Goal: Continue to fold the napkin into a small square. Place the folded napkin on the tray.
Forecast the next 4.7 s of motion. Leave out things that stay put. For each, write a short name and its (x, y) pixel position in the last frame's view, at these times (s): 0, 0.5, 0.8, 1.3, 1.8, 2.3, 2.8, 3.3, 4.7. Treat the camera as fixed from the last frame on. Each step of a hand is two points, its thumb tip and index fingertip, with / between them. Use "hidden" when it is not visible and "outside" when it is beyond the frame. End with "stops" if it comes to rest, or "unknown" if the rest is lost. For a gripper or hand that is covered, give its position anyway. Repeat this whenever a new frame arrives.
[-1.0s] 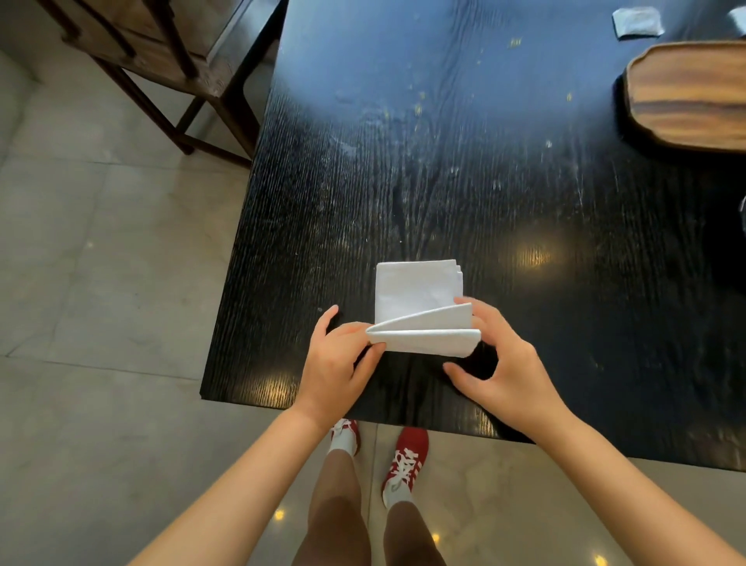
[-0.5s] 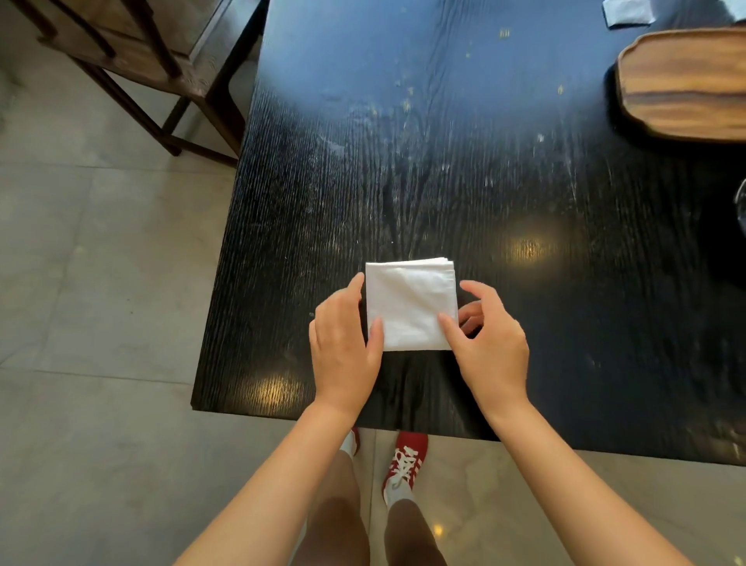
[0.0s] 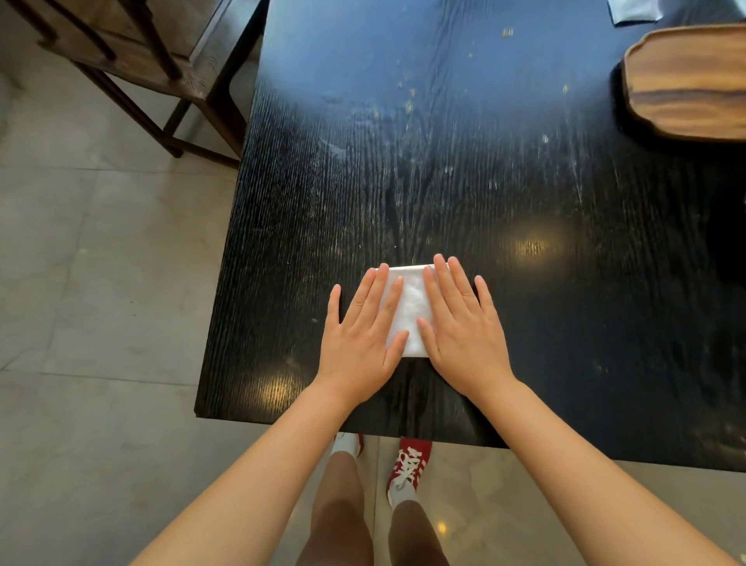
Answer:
white cloth napkin: (410, 310) (406, 310) (409, 309) (418, 309) (435, 333) (513, 378) (567, 364) (618, 323) (705, 89)
left hand: (401, 326)/(390, 276) (395, 319)/(373, 270) (375, 300)/(372, 295) (378, 302)/(390, 299) (392, 317)/(404, 304) (458, 365)/(469, 344) (508, 389)/(527, 329) (567, 325)/(596, 271) (683, 82)/(686, 45)
right hand: (423, 313)/(434, 268) (423, 315)/(436, 264) (424, 314)/(438, 265) (449, 310)/(484, 267) (476, 340)/(474, 327) (585, 392)/(590, 380) (675, 397)/(659, 377) (722, 351)/(710, 331) outside

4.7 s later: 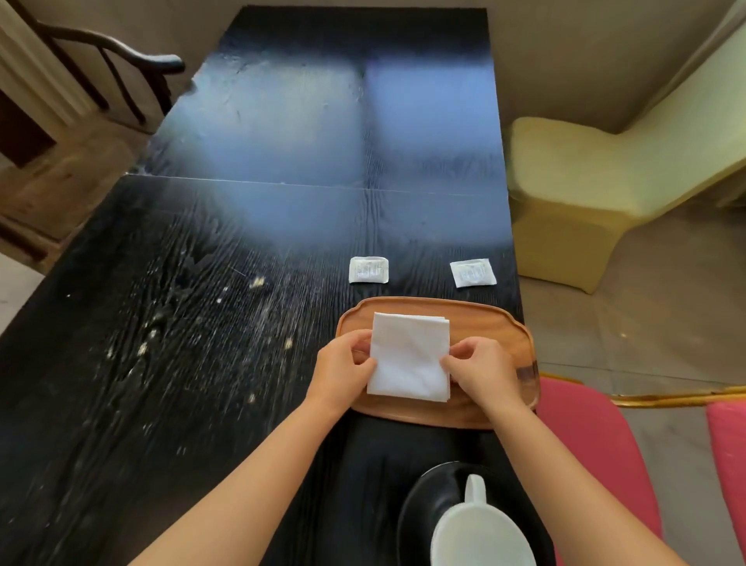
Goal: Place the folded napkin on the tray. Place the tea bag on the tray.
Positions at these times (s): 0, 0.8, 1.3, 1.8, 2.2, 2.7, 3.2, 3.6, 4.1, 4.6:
tea bag sachet: (368, 270) (368, 270) (373, 270) (361, 253) (368, 256) (377, 246) (398, 282) (432, 296) (486, 350) (480, 357)
tea bag sachet: (473, 273) (473, 273) (471, 272) (419, 248) (381, 246) (380, 244) (400, 279) (434, 295) (486, 349) (479, 356)
left hand: (369, 359)/(376, 323) (403, 367)/(393, 317) (363, 259)/(362, 237) (351, 252)/(358, 248) (364, 255)/(373, 247) (353, 238)/(378, 268) (392, 277)/(398, 268) (418, 302)/(423, 297) (462, 361)/(468, 337) (494, 425)/(495, 397)
right hand: (445, 356)/(447, 352) (426, 357)/(427, 323) (467, 277)/(500, 271) (424, 251)/(420, 244) (381, 248)/(388, 226) (399, 240)/(400, 249) (407, 257)/(409, 246) (442, 274)/(439, 276) (487, 327)/(483, 330) (479, 336)/(473, 339)

